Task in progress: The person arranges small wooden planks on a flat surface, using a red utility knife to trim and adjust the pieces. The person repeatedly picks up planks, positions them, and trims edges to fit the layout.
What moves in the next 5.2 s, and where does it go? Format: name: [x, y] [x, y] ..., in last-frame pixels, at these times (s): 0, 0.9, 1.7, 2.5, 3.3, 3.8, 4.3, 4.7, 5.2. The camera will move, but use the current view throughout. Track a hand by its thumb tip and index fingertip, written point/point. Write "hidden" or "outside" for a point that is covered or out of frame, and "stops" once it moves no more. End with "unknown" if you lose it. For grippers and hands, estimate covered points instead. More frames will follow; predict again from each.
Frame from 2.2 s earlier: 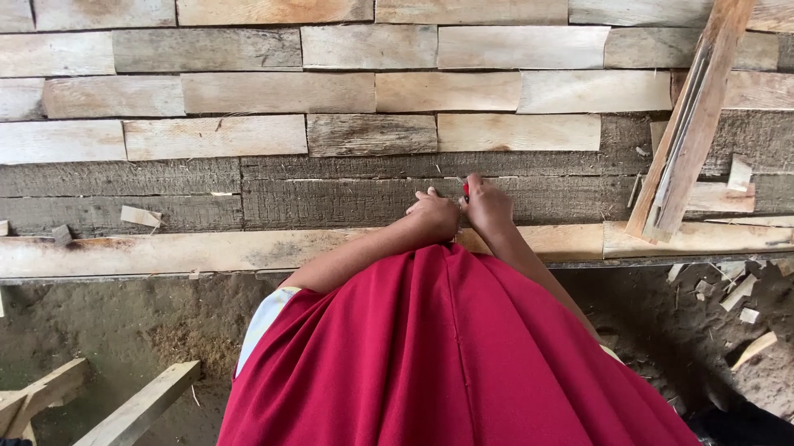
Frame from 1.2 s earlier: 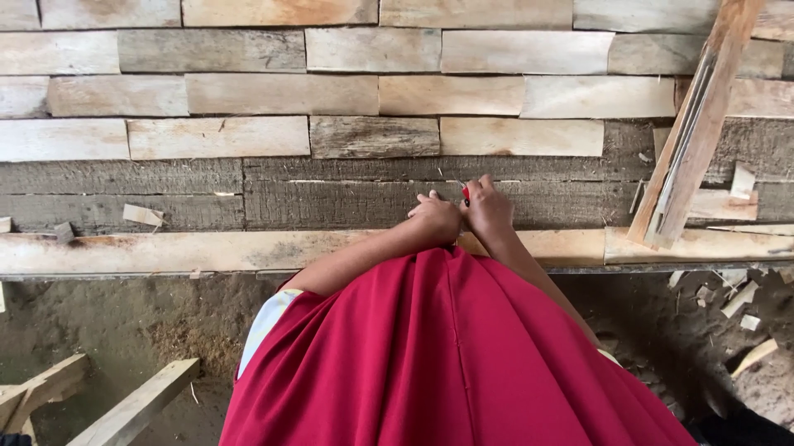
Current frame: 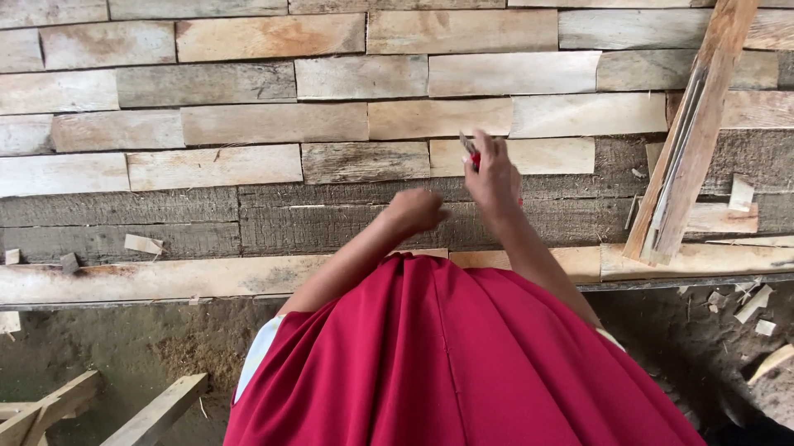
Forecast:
red utility knife: [476, 160] [483, 70] [492, 63] [461, 183] [456, 175] [453, 175] [457, 196] [471, 209] [513, 216]
pale thin wooden plank: [514, 73] [515, 70] [517, 72] [488, 210] [482, 218] [481, 217] [479, 220] [480, 220] [487, 221]
left hand: [448, 213]/[435, 213] [387, 120]/[408, 80] [388, 119]/[406, 82] [396, 169]/[408, 143] [407, 201]/[406, 175] [409, 198]/[405, 174] [413, 201]/[405, 174] [412, 198]/[406, 170] [481, 228]/[472, 199]
right hand: [471, 157]/[477, 134] [464, 84]/[481, 50] [492, 69]/[491, 55] [455, 197]/[453, 185] [452, 190]/[454, 173] [448, 189]/[449, 165] [456, 209]/[457, 194] [470, 223]/[469, 201] [509, 227]/[513, 206]

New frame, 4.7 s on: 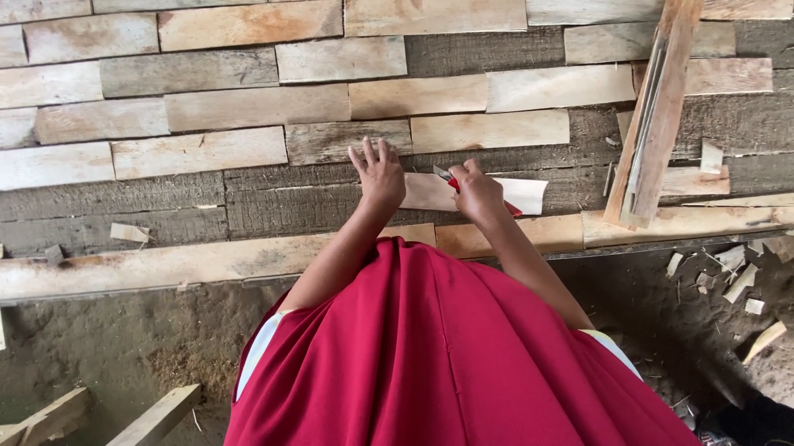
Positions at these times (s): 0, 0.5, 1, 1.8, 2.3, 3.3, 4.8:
red utility knife: [455, 185] [496, 189] [554, 177] [636, 167] [650, 172] [573, 185] [543, 172]
left hand: [397, 178]/[390, 150] [465, 202]/[456, 175] [513, 208]/[503, 181] [567, 213]/[569, 185] [594, 215]/[612, 189] [542, 206]/[542, 170] [542, 197]/[525, 174]
right hand: [454, 198]/[453, 177] [492, 200]/[495, 180] [551, 190]/[557, 176] [618, 177]/[653, 144] [630, 175]/[672, 148] [570, 196]/[573, 166] [551, 183]/[552, 169]

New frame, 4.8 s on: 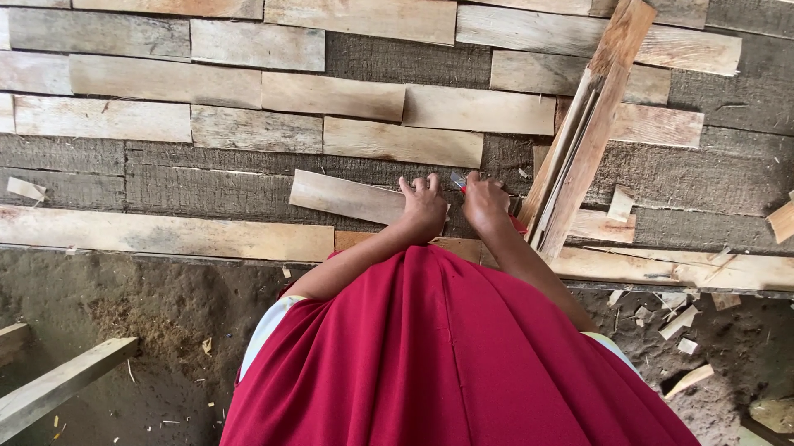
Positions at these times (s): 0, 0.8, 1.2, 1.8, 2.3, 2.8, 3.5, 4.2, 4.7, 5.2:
left hand: [443, 217]/[431, 191] [449, 219]/[431, 192] [449, 219]/[431, 194] [449, 220]/[432, 193] [449, 218]/[432, 193] [449, 219]/[432, 196] [449, 216]/[432, 196] [448, 215]/[431, 197] [440, 219]/[438, 190] [413, 209]/[425, 190]
right hand: [469, 202]/[474, 188] [468, 203]/[474, 188] [469, 202]/[473, 189] [469, 202]/[472, 189] [470, 200]/[473, 189] [471, 200]/[473, 188] [470, 202]/[473, 189] [469, 203]/[473, 187] [470, 203]/[476, 187] [446, 216]/[456, 201]

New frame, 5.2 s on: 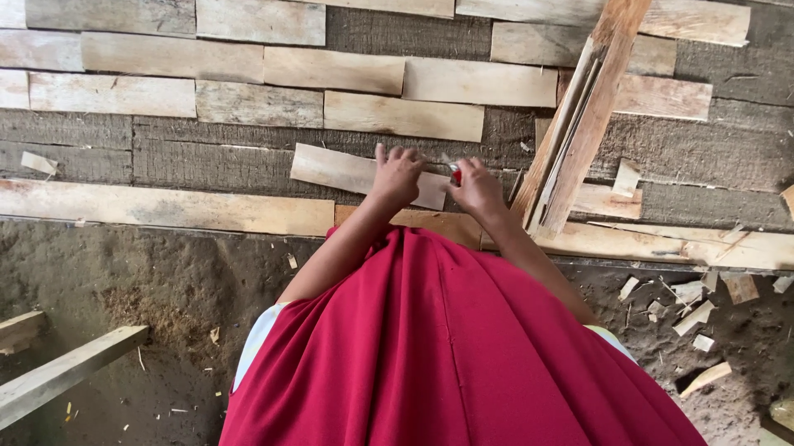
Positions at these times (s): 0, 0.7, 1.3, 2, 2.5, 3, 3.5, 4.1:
red utility knife: [457, 176] [484, 162] [518, 77] [510, 46] [510, 44] [502, 40] [502, 36] [488, 116]
pale thin wooden plank: [370, 176] [376, 158] [415, 40] [409, 28] [408, 27] [408, 30] stops
left hand: [412, 182]/[425, 164] [400, 161]/[414, 139] [408, 93]/[401, 45] [398, 60]/[384, 36] [398, 58]/[384, 36] [393, 40]/[381, 13] [396, 39]/[381, 11] [458, 173]/[469, 159]
right hand: [445, 189]/[456, 174] [461, 152]/[467, 149] [500, 50]/[509, 47] [491, 29]/[497, 25] [493, 34]/[498, 25] [483, 44]/[497, 26] [484, 40]/[502, 25] [481, 122]/[489, 111]

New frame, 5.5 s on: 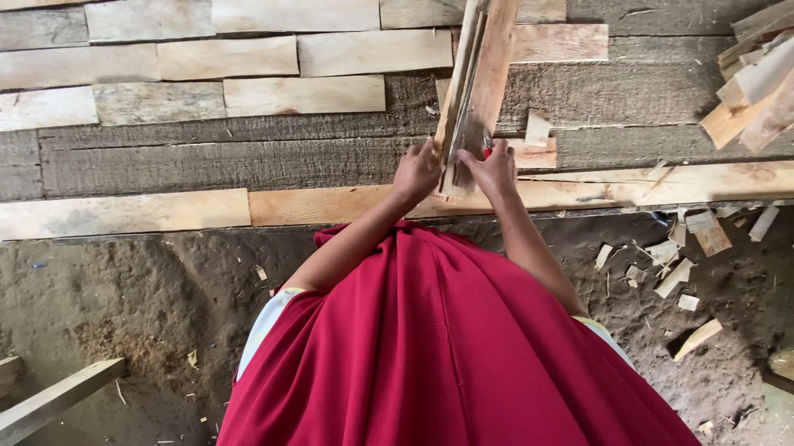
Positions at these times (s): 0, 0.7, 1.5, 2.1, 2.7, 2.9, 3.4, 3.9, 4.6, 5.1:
red utility knife: [488, 152] [499, 163] [581, 176] [593, 167] [614, 164] [613, 154] [464, 157] [461, 150] [574, 137] [554, 125]
bundle of long wooden strips: [476, 81] [492, 75] [589, 108] [579, 136] [578, 134] [579, 139] [613, 132] stops
reddish-brown wooden plank: [488, 87] [498, 86] [597, 114] [604, 140] [623, 129] [605, 114] [426, 68] [426, 69] [491, 117] [481, 98]
short greenish-beige wood offcut: [443, 95] [443, 95] [454, 113] [479, 110] [512, 118] [526, 141] [585, 116] stops
left hand: [443, 170]/[434, 142] [455, 166]/[446, 142] [469, 151]/[470, 139] [483, 163]/[470, 111] [498, 149]/[504, 118] [523, 155]/[526, 139] [419, 97]/[419, 84] [411, 88]/[404, 66] [457, 113]/[467, 103] [462, 127]/[471, 86]
right hand: [457, 154]/[490, 144] [476, 135]/[494, 139] [564, 145]/[580, 147] [566, 156]/[601, 161] [590, 155]/[641, 150] [572, 141]/[621, 128] [455, 157]/[464, 155] [447, 164]/[458, 142] [563, 104]/[569, 108] [552, 90]/[553, 98]

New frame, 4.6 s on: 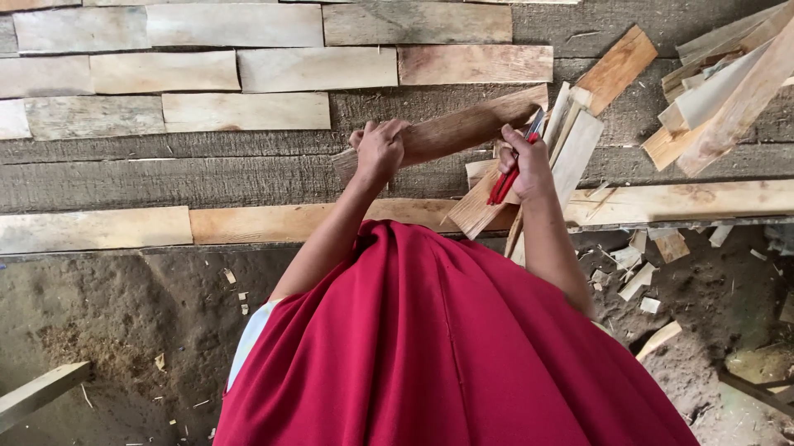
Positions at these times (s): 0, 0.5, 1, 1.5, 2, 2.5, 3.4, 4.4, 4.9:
red utility knife: [514, 164] [498, 149] [490, 138] [489, 141] [494, 142] [507, 136] [528, 147] [521, 109] [513, 108]
reddish-brown wooden plank: [444, 134] [436, 112] [431, 100] [429, 101] [427, 103] [425, 103] [426, 106] [426, 107] [420, 108]
left hand: [402, 135]/[412, 125] [407, 149]/[414, 109] [408, 133]/[405, 98] [410, 133]/[405, 100] [410, 134]/[406, 102] [410, 134]/[405, 102] [408, 132]/[402, 103] [483, 124]/[505, 99] [492, 121]/[506, 98]
right hand: [502, 131]/[509, 134] [495, 114]/[497, 121] [487, 103]/[491, 110] [483, 106]/[488, 113] [486, 109]/[488, 119] [494, 125]/[498, 127] [516, 157]/[527, 137] [505, 117]/[521, 109] [504, 114]/[517, 106]

